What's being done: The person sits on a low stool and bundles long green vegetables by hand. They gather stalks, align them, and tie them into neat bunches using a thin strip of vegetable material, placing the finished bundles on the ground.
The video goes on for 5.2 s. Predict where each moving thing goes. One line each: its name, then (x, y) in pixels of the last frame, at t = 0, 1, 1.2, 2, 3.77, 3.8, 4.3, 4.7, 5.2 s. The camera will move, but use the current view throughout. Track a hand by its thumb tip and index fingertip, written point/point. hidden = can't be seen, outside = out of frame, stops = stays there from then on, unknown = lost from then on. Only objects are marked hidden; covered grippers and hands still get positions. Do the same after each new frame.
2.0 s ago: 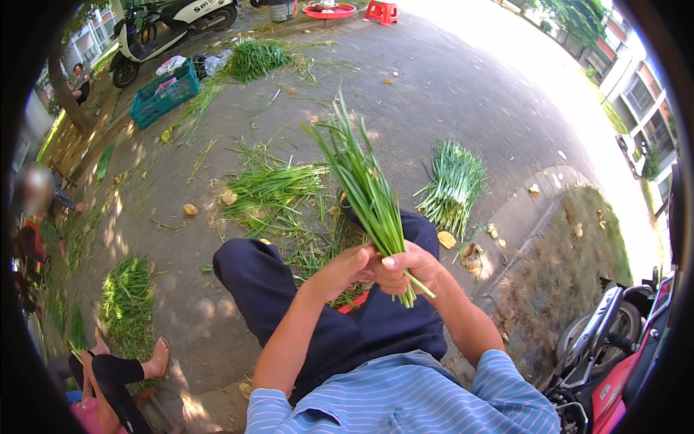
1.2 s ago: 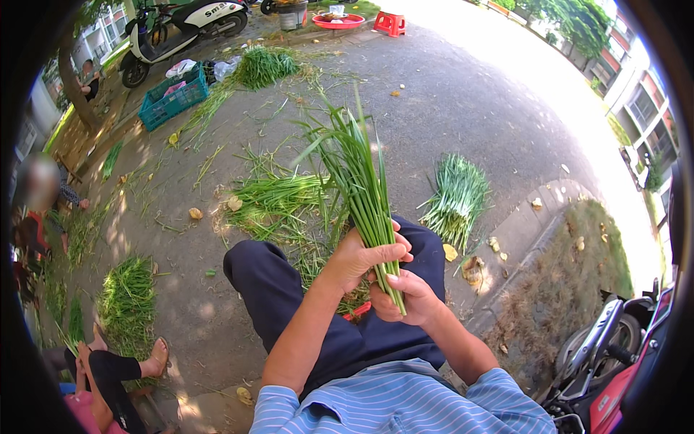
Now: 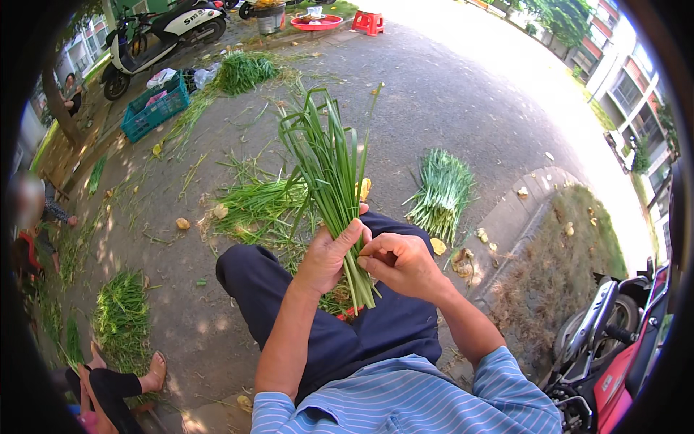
bunch of green chives: (338, 206) (374, 207) (384, 196) (405, 216) (274, 318) stops
left hand: (355, 220)/(366, 209) (374, 266)/(368, 246) (381, 267)/(365, 250) (395, 279)/(385, 276) (263, 367)/(255, 369) (262, 368)/(255, 371) stops
right hand: (363, 267)/(367, 254) (348, 251)/(369, 210) (358, 221)/(376, 196) (426, 142)/(419, 123) (339, 266)/(339, 262) (339, 265)/(339, 262) (313, 264)/(313, 259) (308, 267)/(312, 267) (321, 256)/(325, 255)

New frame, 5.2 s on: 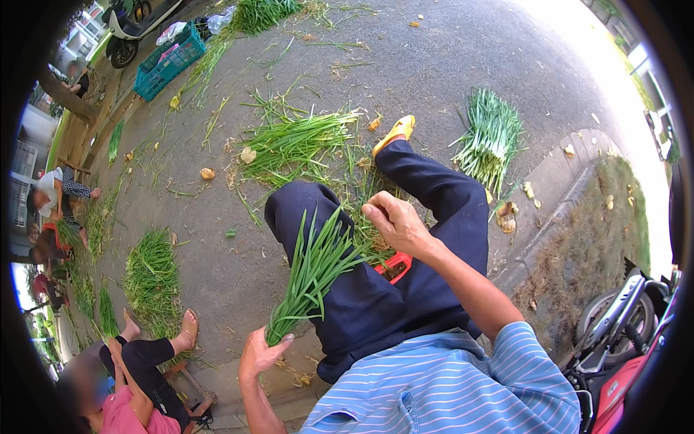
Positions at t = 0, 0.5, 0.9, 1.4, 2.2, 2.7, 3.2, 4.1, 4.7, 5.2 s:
right hand: (365, 212)/(370, 209) (359, 235)/(356, 227) (366, 219)/(365, 214) (349, 234)/(342, 223) (353, 223)/(353, 217) (355, 230)/(351, 221) (350, 232)/(352, 226) (359, 215)/(360, 212) (364, 219)/(365, 214) (350, 238)/(343, 227)

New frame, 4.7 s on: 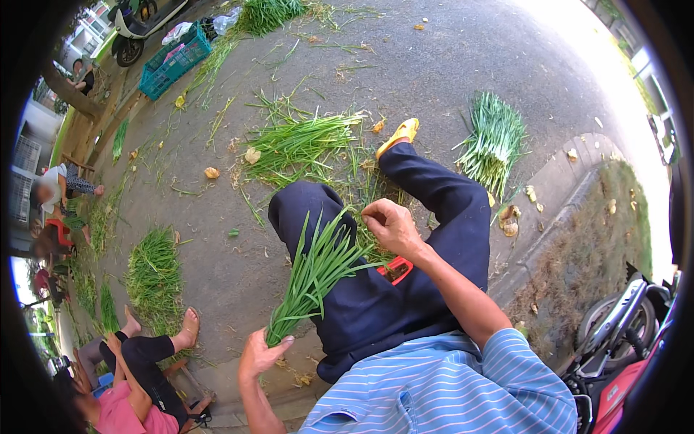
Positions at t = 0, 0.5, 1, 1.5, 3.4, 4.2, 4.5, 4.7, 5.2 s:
bunch of green chives: (307, 284) (308, 282) (307, 284) (305, 262) (335, 251) (318, 260) (307, 233) (315, 216) (316, 218)
left hand: (290, 340)/(285, 337) (290, 341)/(284, 337) (292, 342)/(286, 338) (299, 333)/(286, 325) (352, 293)/(338, 267) (329, 289)/(324, 282) (318, 242)/(323, 226) (325, 233)/(332, 203) (321, 236)/(337, 211)
right hand: (366, 220)/(367, 215) (352, 238)/(346, 227) (363, 209)/(362, 213) (399, 206)/(399, 204) (367, 248)/(365, 253) (379, 231)/(379, 228) (369, 266)/(364, 260) (349, 287)/(338, 292) (358, 274)/(342, 276)

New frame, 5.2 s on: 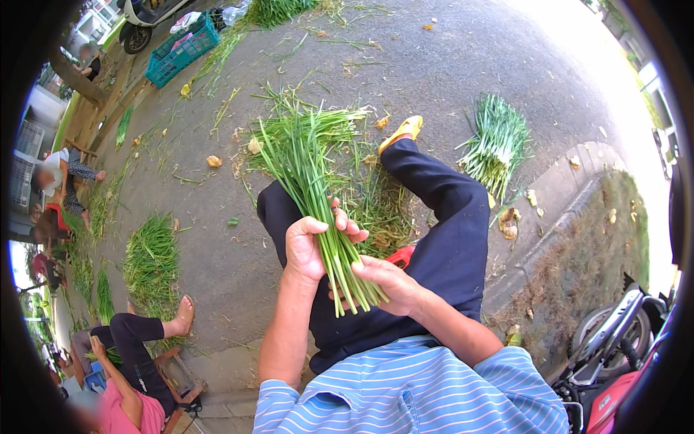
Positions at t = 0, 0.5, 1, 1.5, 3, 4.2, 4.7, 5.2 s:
bunch of green chives: (316, 206) (320, 215) (339, 220) (359, 204) (520, 92) (491, 122) hidden hidden
left hand: (320, 225)/(337, 200) (330, 193)/(331, 193) (307, 161)/(312, 171) (279, 148)/(284, 157) (277, 165)/(288, 170) (319, 165)/(317, 169) (337, 202)/(333, 185) (327, 203)/(327, 190)
right hand: (355, 264)/(339, 267) (360, 275)/(347, 281) (398, 242)/(395, 254) (436, 212)/(435, 221) (520, 103)/(521, 106) (470, 153)/(470, 156) (366, 123)/(365, 120) (347, 134)/(346, 128)

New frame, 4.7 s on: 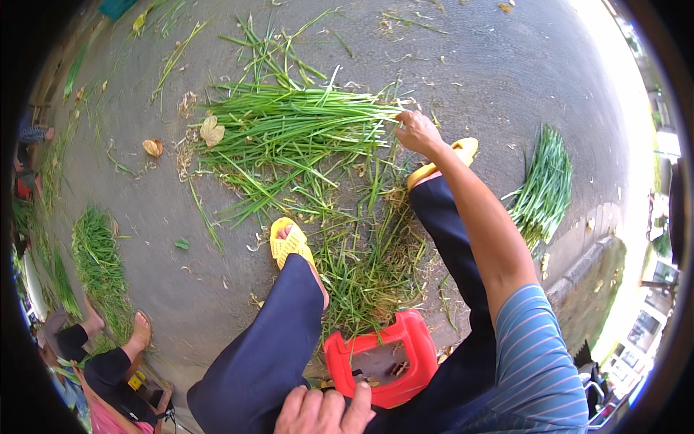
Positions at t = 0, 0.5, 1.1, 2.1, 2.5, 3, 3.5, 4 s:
bunch of green chives: hidden hidden (318, 130) (320, 134) (328, 133) (335, 106) (340, 109) (276, 46)
left hand: (369, 417)/(366, 386) (355, 427)/(354, 395) (360, 427)/(357, 394) (347, 431)/(354, 394) (354, 424)/(355, 392) (362, 427)/(360, 392) (364, 423)/(360, 390) (365, 422)/(361, 391)
right hand: (402, 130)/(399, 120) (366, 134)/(365, 123) (363, 153)/(358, 131) (352, 149)/(362, 132) (365, 162)/(369, 151) (374, 136)/(379, 126) (384, 129)/(389, 118) (288, 78)/(311, 76)

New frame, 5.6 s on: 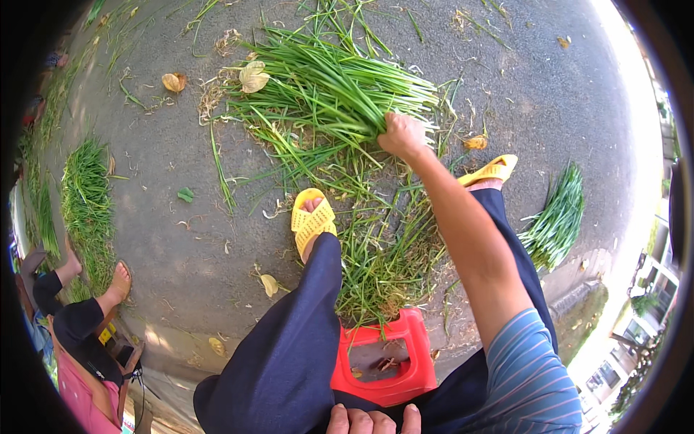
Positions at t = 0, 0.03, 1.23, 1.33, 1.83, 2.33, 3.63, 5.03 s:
bunch of green chives: (349, 95) (352, 94) (445, 63) (466, 54) (598, 167) (552, 377) (606, 332) (619, 346)
left hand: outside/(403, 409) outside/(402, 409) (402, 410)/(402, 388) (403, 405)/(401, 385) (441, 372)/(423, 358) (477, 380)/(487, 347) (386, 360)/(382, 337) (368, 230)/(349, 224)
right hand: (387, 134)/(389, 128) (387, 131)/(391, 125) (477, 105)/(464, 98) (498, 103)/(483, 95) (598, 260)/(579, 232) (542, 393)/(536, 372) (587, 355)/(592, 336) (601, 370)/(606, 350)

